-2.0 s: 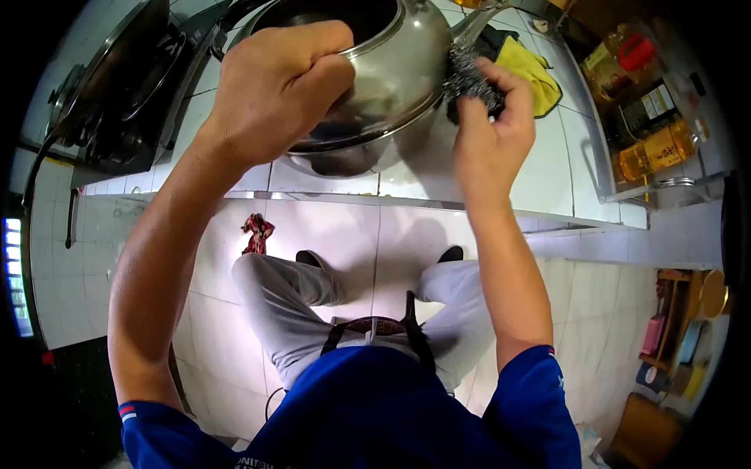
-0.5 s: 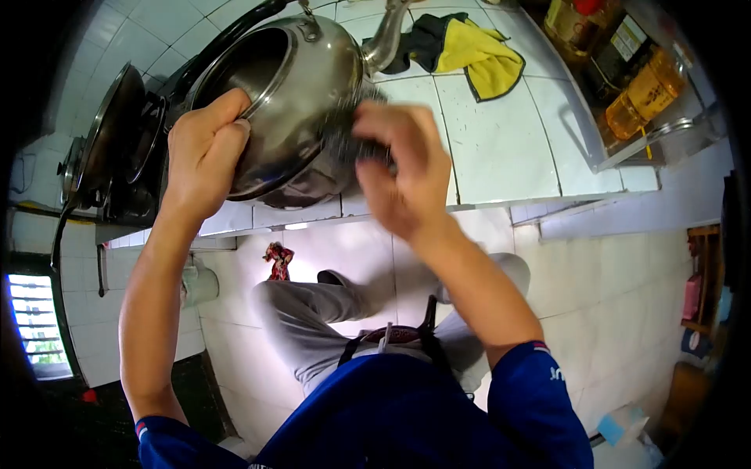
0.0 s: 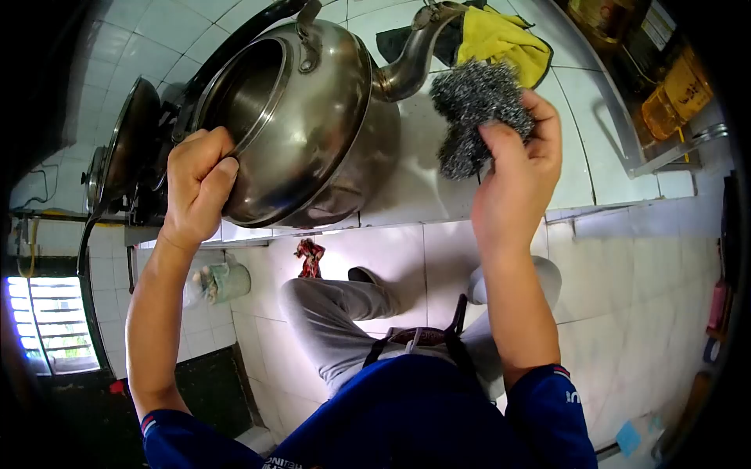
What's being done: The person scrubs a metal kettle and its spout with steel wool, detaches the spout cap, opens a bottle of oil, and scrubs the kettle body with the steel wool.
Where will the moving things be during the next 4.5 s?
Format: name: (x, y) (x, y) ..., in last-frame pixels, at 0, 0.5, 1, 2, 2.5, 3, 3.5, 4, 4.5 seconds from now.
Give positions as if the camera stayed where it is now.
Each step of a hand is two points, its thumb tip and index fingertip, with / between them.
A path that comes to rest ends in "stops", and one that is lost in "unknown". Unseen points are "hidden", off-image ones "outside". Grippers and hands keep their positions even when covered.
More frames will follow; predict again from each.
steel kettle with black handle: (293, 117) (273, 124) (256, 130) (265, 135) (271, 141) (283, 144) (278, 143) (275, 138) (274, 137)
steel wool scrubber: (479, 111) (386, 77) (389, 83) (363, 64) (415, 151) (363, 133) (363, 142) (373, 166) (382, 163)
left hand: (231, 169)/(214, 169) (233, 168)/(219, 171) (233, 168)/(216, 172) (279, 127)/(256, 135) (271, 139)/(251, 141) (267, 138)/(251, 137) (264, 134)/(251, 133) (264, 132)/(255, 128) (258, 131)/(245, 130)
right hand: (489, 119)/(512, 89) (346, 82)/(385, 55) (377, 79)/(403, 46) (371, 55)/(383, 58) (417, 147)/(429, 121) (379, 147)/(374, 113) (378, 136)/(371, 106) (388, 151)/(387, 124) (387, 159)/(383, 133)

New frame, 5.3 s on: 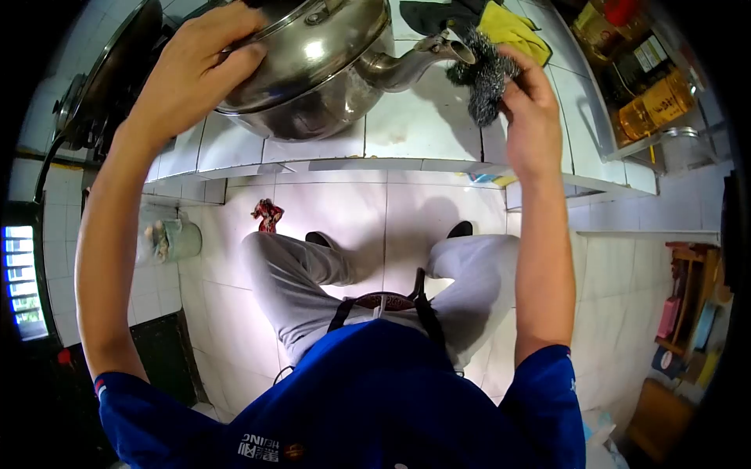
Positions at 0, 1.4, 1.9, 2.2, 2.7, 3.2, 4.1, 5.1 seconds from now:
steel kettle with black handle: (307, 56) (288, 74) (283, 71) (281, 78) (273, 81) (269, 99) (274, 107) (280, 94)
steel wool scrubber: (483, 76) (367, 69) (417, 63) (333, 67) (331, 57) (316, 90) (325, 89) (363, 37)
left hand: (256, 50)/(253, 32) (275, 32)/(258, 41) (271, 31)/(253, 43) (273, 31)/(259, 39) (268, 35)/(253, 43) (266, 37)/(252, 42) (265, 37)/(264, 40) (273, 24)/(270, 31)
right hand: (497, 77)/(488, 52) (393, 74)/(362, 66) (436, 66)/(400, 58) (352, 44)/(316, 21) (323, 64)/(354, 35) (329, 101)/(317, 71) (348, 87)/(323, 82) (362, 35)/outside

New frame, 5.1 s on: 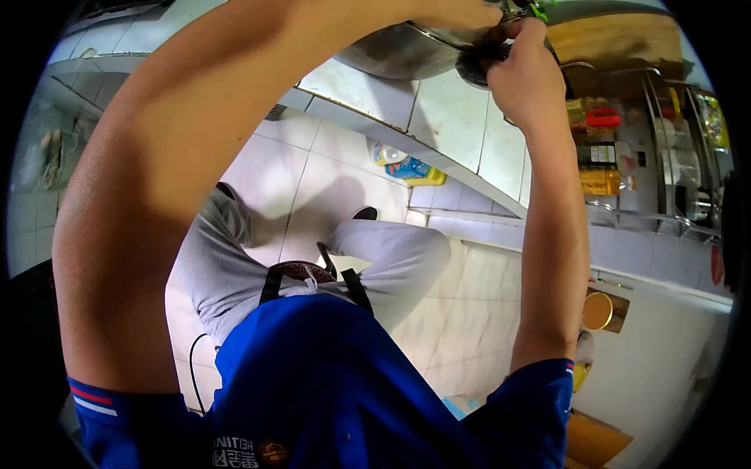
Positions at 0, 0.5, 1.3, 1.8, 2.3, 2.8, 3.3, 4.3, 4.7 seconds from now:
steel kettle with black handle: (411, 41) (429, 35) outside outside outside outside outside outside outside
steel wool scrubber: (490, 56) (487, 56) (496, 52) (497, 48) (495, 49) (494, 44) (497, 48) (493, 36) (494, 37)
left hand: (492, 8)/outside (494, 4)/outside (500, 17)/(466, 5) (501, 18)/(463, 10) (505, 19)/(464, 9) (499, 15)/(463, 1) (498, 14)/outside (504, 9)/outside (507, 12)/outside
right hand: (493, 55)/(517, 30) (491, 67)/(503, 62) (501, 64)/(519, 36) (496, 57)/(526, 23) (508, 43)/(522, 21) (507, 48)/(523, 24) (511, 52)/(521, 31) (508, 35)/(515, 17) (506, 48)/(514, 29)

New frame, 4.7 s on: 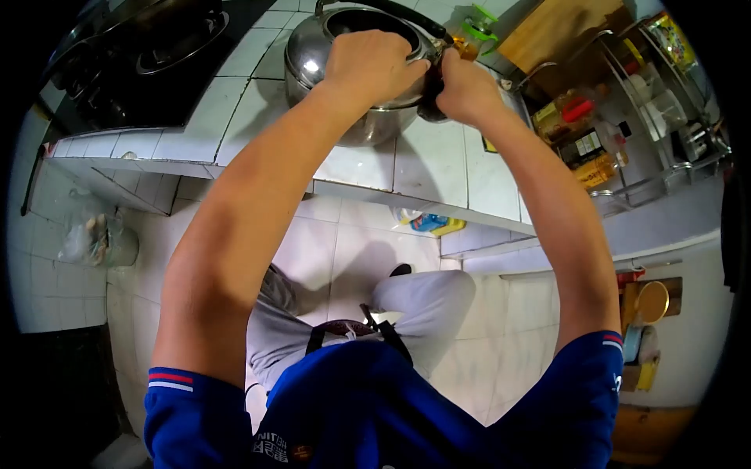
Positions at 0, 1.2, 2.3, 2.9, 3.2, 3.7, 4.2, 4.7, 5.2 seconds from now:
steel kettle with black handle: (361, 68) (360, 77) (374, 89) (371, 85) (369, 83) (367, 83) (368, 85) (361, 84) (355, 81)
steel wool scrubber: (434, 88) (442, 90) (507, 102) (520, 116) (514, 129) (531, 83) (436, 102) (435, 105) (433, 93)
right hand: (445, 94)/(448, 73) (451, 87)/(454, 80) (493, 94)/(481, 86) (495, 102)/(478, 102) (506, 109)/(488, 104) (539, 62)/(529, 53) (439, 110)/(453, 100) (445, 109)/(454, 104) (443, 99)/(453, 92)

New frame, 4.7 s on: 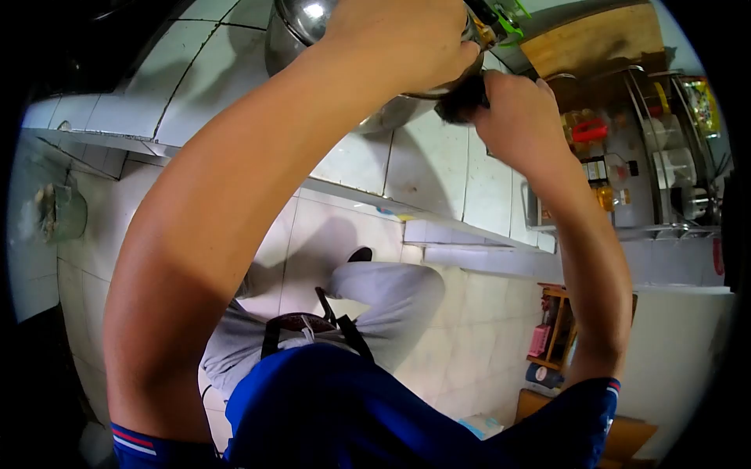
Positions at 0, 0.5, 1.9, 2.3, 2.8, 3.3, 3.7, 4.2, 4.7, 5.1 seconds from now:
steel kettle with black handle: (370, 49) (363, 44) (376, 37) (383, 19) stops
steel wool scrubber: (462, 100) (460, 82) (540, 126) (473, 159) (479, 159) stops
small metal spout cap: (532, 113) (532, 113) (532, 113) (532, 113) (529, 91) (518, 90) (518, 91) (515, 93) (507, 95) (509, 96)
left hand: (462, 41)/(417, 37) (466, 39)/(422, 34) (473, 42)/(444, 13) (539, 122)/(558, 103) (532, 107)/(523, 98) (522, 98)/(513, 89) (522, 95)/(515, 91) (520, 92)/(508, 87) (501, 99)/(493, 89) (504, 104)/(497, 92)
right hand: (475, 108)/(486, 105) (473, 95)/(484, 88) (536, 132)/(540, 134) (476, 173)/(496, 148) (486, 176)/(499, 158) (487, 185)/(502, 160) (508, 180)/(513, 165) (533, 174)/(539, 161) (580, 121)/(583, 130) (583, 121)/(583, 130)

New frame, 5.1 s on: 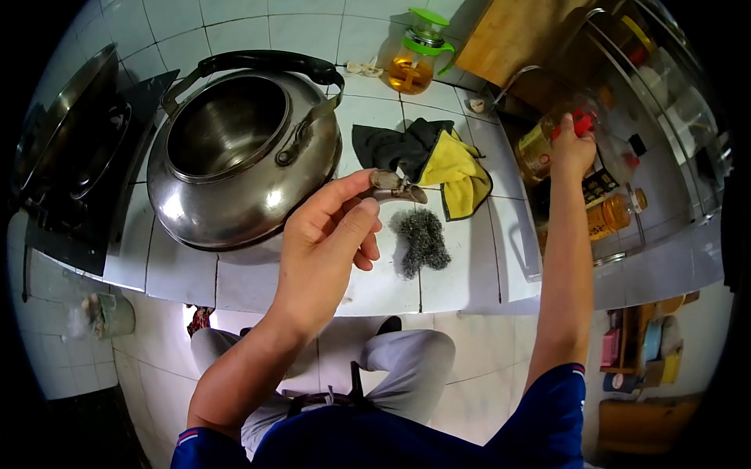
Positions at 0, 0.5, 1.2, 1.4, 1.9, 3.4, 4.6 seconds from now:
oil bottle with red handle: (554, 138) (554, 147) (514, 399) outside outside (474, 369) (488, 274)
orange bottle cap: (606, 96) (614, 107) (546, 320) outside outside (422, 289) (422, 289)
small metal spout cap: (385, 179) (406, 180) (406, 180) (406, 180) (406, 180) (406, 180) (387, 178)
left hand: (367, 203)/(373, 179) (368, 221)/(363, 182) (526, 424)/(541, 331) outside outside (441, 285)/(436, 265) (388, 197)/(381, 168)
right hand: (563, 117)/(568, 128) (579, 131)/(571, 137) (524, 419)/(517, 400) outside/(482, 456) outside (478, 393)/(481, 382) (513, 293)/(516, 292)

